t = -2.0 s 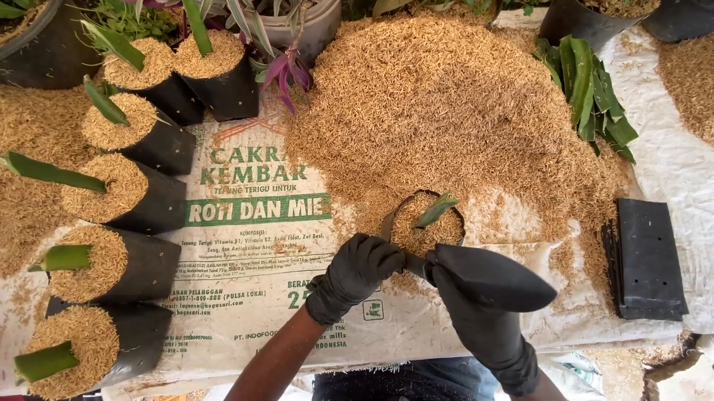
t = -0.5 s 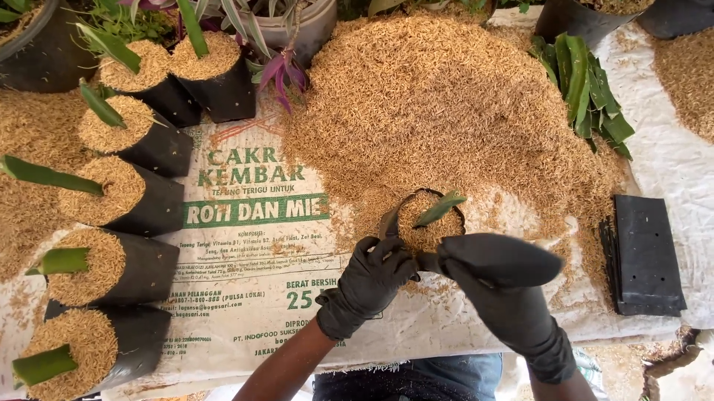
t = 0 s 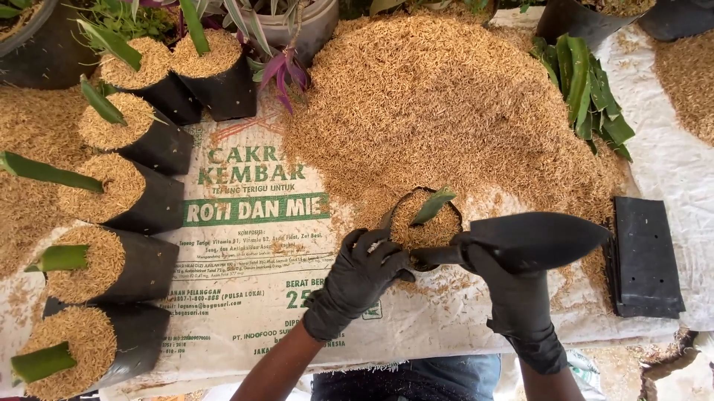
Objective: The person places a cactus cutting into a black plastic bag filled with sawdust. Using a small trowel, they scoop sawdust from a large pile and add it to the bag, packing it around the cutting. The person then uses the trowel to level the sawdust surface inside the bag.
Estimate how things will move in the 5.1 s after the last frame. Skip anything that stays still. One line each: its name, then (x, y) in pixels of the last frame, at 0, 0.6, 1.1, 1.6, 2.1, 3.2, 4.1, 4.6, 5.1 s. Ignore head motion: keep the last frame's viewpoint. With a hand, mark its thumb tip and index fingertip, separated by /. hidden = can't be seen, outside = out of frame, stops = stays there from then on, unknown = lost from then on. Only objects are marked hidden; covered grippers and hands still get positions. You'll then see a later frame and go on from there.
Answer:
black hand trowel: (513, 244) (465, 264) (495, 260) (554, 241) (496, 256) (528, 236) (543, 220) (488, 246) (525, 231)
left hand: (402, 262)/(405, 254) (379, 246)/(395, 247) (407, 262)/(411, 260) (436, 277)/(425, 257) (434, 258)/(437, 262) (438, 263)/(439, 261) (442, 274)/(434, 261) (425, 265)/(427, 260) (450, 265)/(442, 256)
right hand: (468, 251)/(474, 235) (428, 267)/(432, 257) (454, 267)/(458, 248) (496, 244)/(496, 234) (461, 264)/(457, 241) (482, 241)/(489, 231) (498, 222)/(501, 218) (447, 246)/(453, 238) (474, 235)/(484, 228)

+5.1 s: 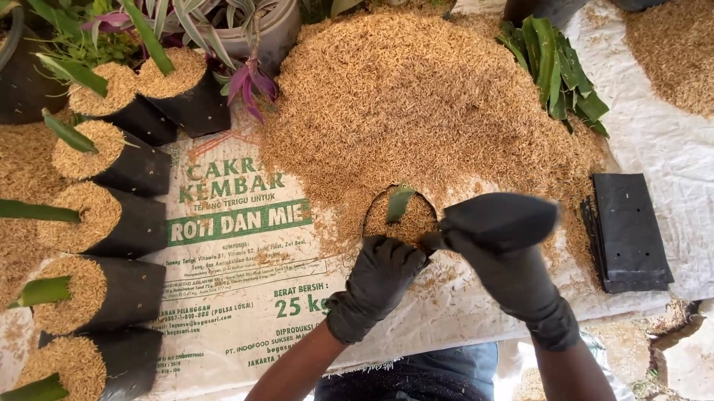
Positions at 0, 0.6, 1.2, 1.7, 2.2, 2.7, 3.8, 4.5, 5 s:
black hand trowel: (491, 223) (458, 229) (470, 242) (517, 211) (465, 205) (510, 187) (467, 165) (447, 165) (473, 157)
left hand: (429, 261)/(420, 253) (423, 257)/(421, 254) (404, 266)/(406, 263) (406, 280)/(403, 258) (402, 269)/(399, 260) (379, 197)/(381, 172) (397, 200)/(409, 188) (388, 193)/(385, 189) (374, 201)/(372, 210)
right hand: (442, 231)/(453, 223) (425, 237)/(439, 234) (427, 250)/(432, 242) (470, 220)/(473, 212) (432, 222)/(442, 214) (460, 194)/(466, 182) (426, 174)/(432, 157) (402, 184)/(414, 165) (417, 167)/(425, 158)

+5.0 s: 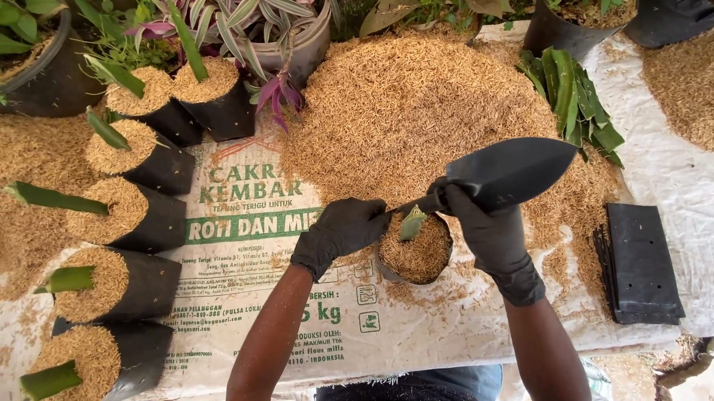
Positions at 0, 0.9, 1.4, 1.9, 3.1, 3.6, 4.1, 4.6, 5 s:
black hand trowel: (491, 178) (449, 171) (430, 166) (466, 187) (454, 271) (476, 272) (498, 259) (501, 266) (478, 268)
left hand: (391, 215)/(387, 223) (387, 230)/(381, 243) (381, 230)/(375, 232) (382, 239)/(380, 240) (378, 246)/(377, 258) (381, 267)/(387, 251) (384, 264)/(388, 264) (375, 263)/(394, 248) (373, 257)/(383, 257)
right hand: (436, 185)/(444, 176) (416, 198)/(422, 179) (403, 197)/(405, 188) (430, 204)/(438, 185) (417, 273)/(417, 266) (433, 267)/(431, 259) (451, 260)/(460, 248) (453, 265)/(453, 253) (436, 272)/(440, 260)

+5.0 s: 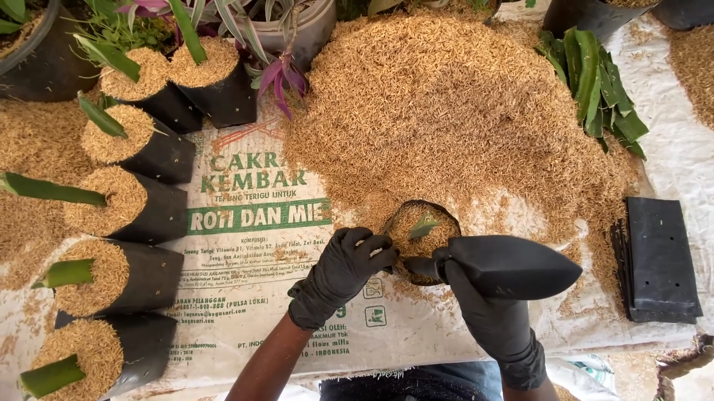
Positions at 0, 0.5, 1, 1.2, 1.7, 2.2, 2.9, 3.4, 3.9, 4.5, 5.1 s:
black hand trowel: (496, 266) (521, 260) (535, 251) (562, 253) (540, 259) (532, 272) (530, 183) (546, 206) (530, 270) (522, 270) (470, 280)
left hand: (383, 250)/(393, 251) (397, 261)/(400, 244) (423, 280)/(417, 225) (431, 282)/(420, 226) (445, 278)/(426, 226) (429, 280)/(411, 229) (399, 271)/(400, 252) (403, 274)/(404, 262) (407, 268)/(418, 270) (395, 263)/(405, 260) (385, 259)/(400, 257)
right hand: (451, 270)/(455, 257) (472, 253)/(467, 242) (488, 238)/(483, 228) (501, 232)/(495, 225) (491, 249)/(493, 238) (482, 261)/(478, 251) (474, 191)/(486, 174) (493, 202)/(507, 192) (483, 264)/(492, 255) (473, 267)/(473, 255) (432, 281)/(431, 271)

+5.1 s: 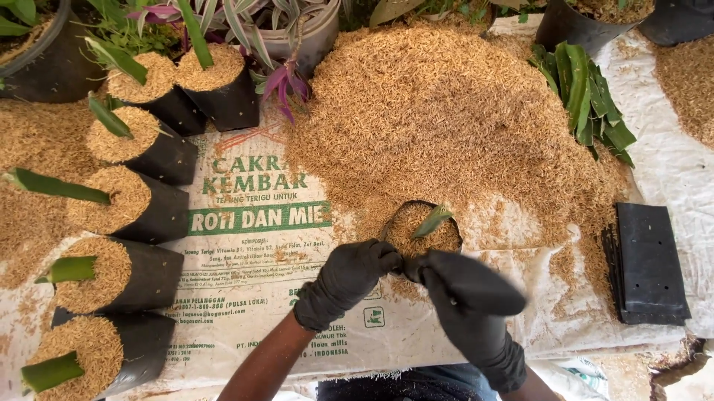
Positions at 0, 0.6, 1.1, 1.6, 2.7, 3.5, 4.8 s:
black hand trowel: (466, 280) (573, 274) (441, 162) (436, 169) (488, 189) (560, 220) (530, 263)
left hand: (384, 260)/(398, 259) (392, 249)/(377, 245) (390, 239)/(389, 241) (392, 233)/(386, 240) (406, 213)/(394, 221) (429, 201)/(429, 190) (405, 274)/(410, 259)
right hand: (430, 280)/(429, 271) (506, 257)/(517, 258) (417, 191)/(417, 175) (417, 198)/(413, 181) (453, 202)/(446, 188) (495, 210)/(501, 201) (478, 256)/(474, 249)

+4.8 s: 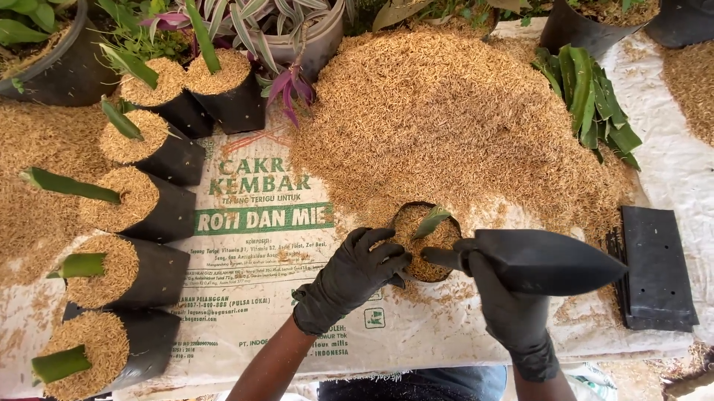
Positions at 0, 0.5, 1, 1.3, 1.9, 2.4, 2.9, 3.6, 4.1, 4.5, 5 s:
black hand trowel: (524, 262) (508, 266) (538, 235) (530, 234) (539, 264) (547, 231) (476, 186) (492, 202) (519, 194) (495, 204) (460, 189)
left hand: (403, 273)/(408, 258) (384, 261)/(390, 255) (392, 270)/(407, 258) (409, 282)/(405, 263) (385, 264)/(393, 253) (393, 291)/(387, 280) (425, 316)/(430, 300) (423, 308)/(426, 286) (414, 310)/(418, 290) (416, 309)/(420, 286) (415, 304)/(415, 282)
right hand: (473, 255)/(469, 248) (466, 266)/(460, 258) (552, 238)/(542, 223) (535, 238)/(515, 230) (551, 300)/(550, 275) (588, 238)/(580, 248) (494, 187)/(489, 184) (543, 213)/(537, 202) (561, 210)/(554, 205) (522, 201)/(518, 205) (488, 191)/(480, 192)

